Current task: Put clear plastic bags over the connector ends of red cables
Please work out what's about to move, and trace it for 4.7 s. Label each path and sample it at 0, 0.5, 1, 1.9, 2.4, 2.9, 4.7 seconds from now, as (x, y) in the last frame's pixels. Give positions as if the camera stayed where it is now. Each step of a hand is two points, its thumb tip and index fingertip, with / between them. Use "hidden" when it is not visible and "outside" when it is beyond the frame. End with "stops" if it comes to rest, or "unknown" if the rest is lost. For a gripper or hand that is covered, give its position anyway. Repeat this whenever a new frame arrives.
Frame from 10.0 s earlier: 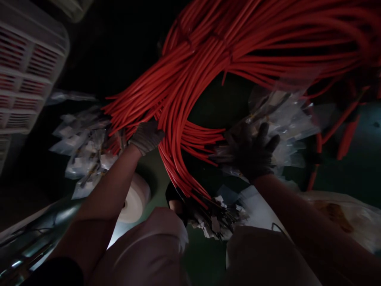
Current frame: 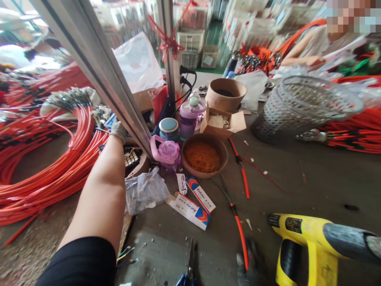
single red cable: hidden (243, 235) (241, 243) (247, 241) (245, 240) (245, 235) hidden
crumpled clear plastic bag: (146, 191) (146, 191) (146, 191) (146, 191) (136, 203) (156, 201) (156, 201)

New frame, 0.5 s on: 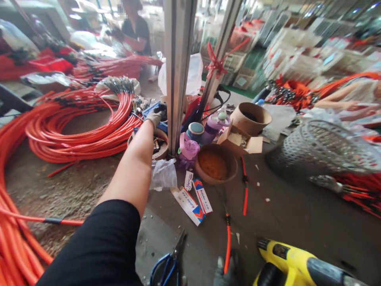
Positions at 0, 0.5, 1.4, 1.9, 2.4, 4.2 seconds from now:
single red cable: (229, 242) (224, 250) (230, 250) (228, 248) (230, 244) hidden
crumpled clear plastic bag: (164, 174) (164, 174) (164, 174) (149, 179) (164, 184) (164, 184)
right hand: (215, 239)/(224, 231) (220, 253)/(224, 244) (222, 254)/(231, 244) (222, 253)/(227, 245) (223, 254)/(231, 245) unknown

